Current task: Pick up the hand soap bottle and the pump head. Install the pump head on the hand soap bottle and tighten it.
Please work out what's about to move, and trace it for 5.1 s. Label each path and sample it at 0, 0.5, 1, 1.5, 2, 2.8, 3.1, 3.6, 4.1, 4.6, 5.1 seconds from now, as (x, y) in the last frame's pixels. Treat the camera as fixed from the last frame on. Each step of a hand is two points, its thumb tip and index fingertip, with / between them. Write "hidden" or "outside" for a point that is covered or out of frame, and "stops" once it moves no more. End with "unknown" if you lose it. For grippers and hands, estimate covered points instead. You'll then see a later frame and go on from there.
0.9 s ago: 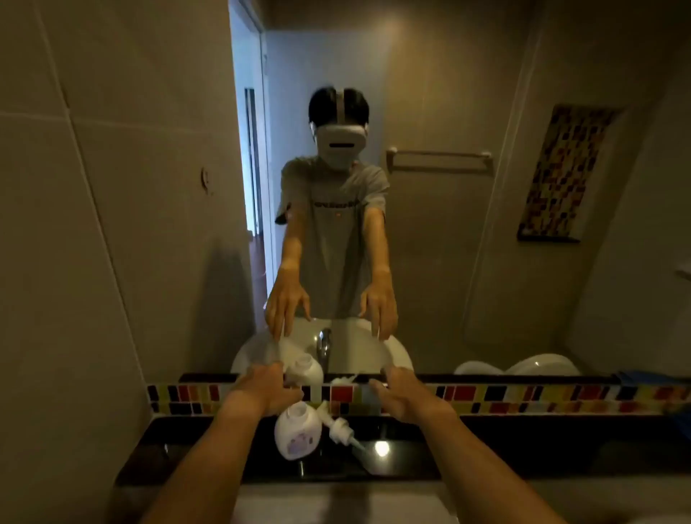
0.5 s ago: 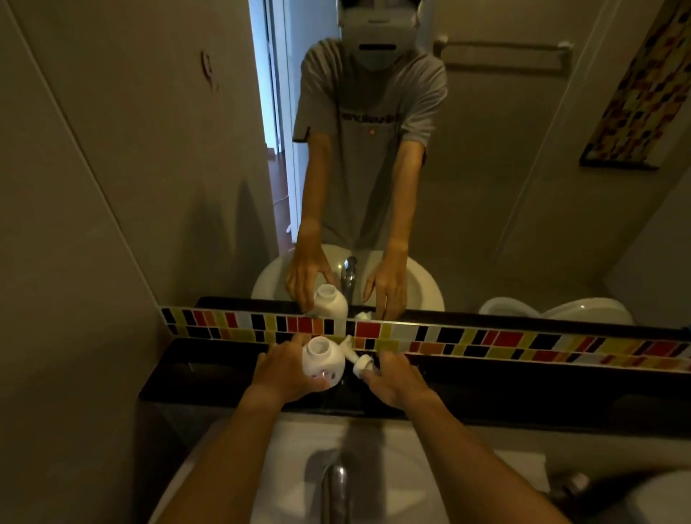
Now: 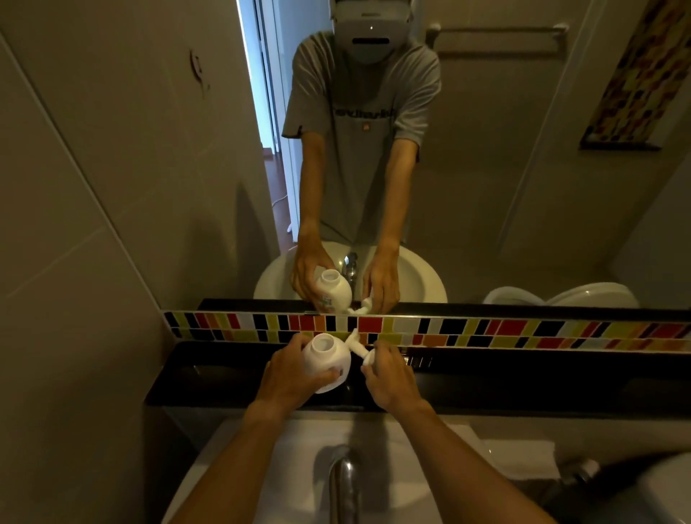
white hand soap bottle: (326, 363) (332, 385) (366, 405) (371, 401) (375, 406) (359, 406) (358, 393) (355, 395) (349, 392) (357, 397) (354, 391)
white pump head: (367, 355) (411, 295) (413, 330) (406, 345) (412, 347) (391, 344) (386, 332) (377, 335) (369, 326) (378, 329) (371, 327)
left hand: (342, 373)/(318, 343) (351, 401)/(325, 354) (400, 413)/(367, 356) (405, 391)/(372, 348) (405, 397)/(378, 357) (387, 395)/(366, 354) (381, 378)/(368, 352) (377, 382)/(360, 356) (372, 375)/(351, 348) (378, 381)/(362, 357) (376, 375)/(354, 351)
right hand: (361, 366)/(369, 349) (396, 292)/(404, 278) (397, 327)/(406, 305) (382, 345)/(395, 327) (377, 337)/(379, 336) (357, 343)/(364, 336) (377, 340)/(362, 335) (364, 346)/(354, 346) (370, 332)/(350, 331) (358, 330)/(347, 330) (360, 325)/(353, 330)

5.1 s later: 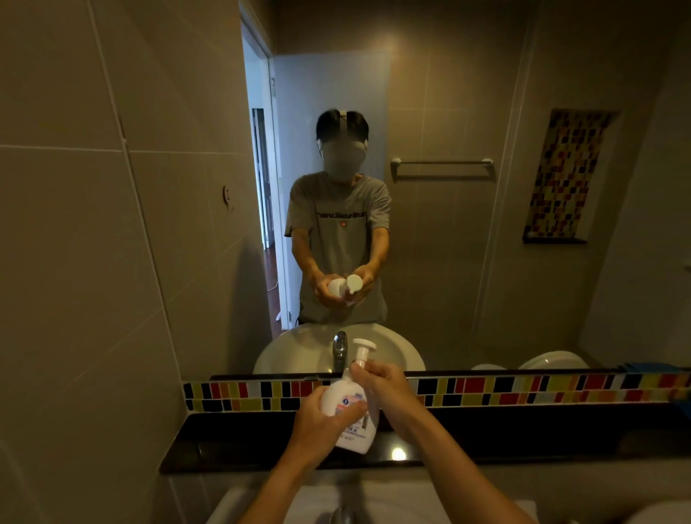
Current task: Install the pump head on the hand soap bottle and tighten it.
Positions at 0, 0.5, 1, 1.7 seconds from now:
white hand soap bottle: (350, 415) (360, 415) (358, 423) (360, 424)
left hand: (365, 406)/(348, 391) (346, 388)/(339, 379) (366, 424)/(350, 394) (368, 423)/(352, 398)
right hand: (352, 366)/(347, 373) (362, 381)/(358, 362) (366, 382)/(352, 367) (370, 346)/(356, 358)

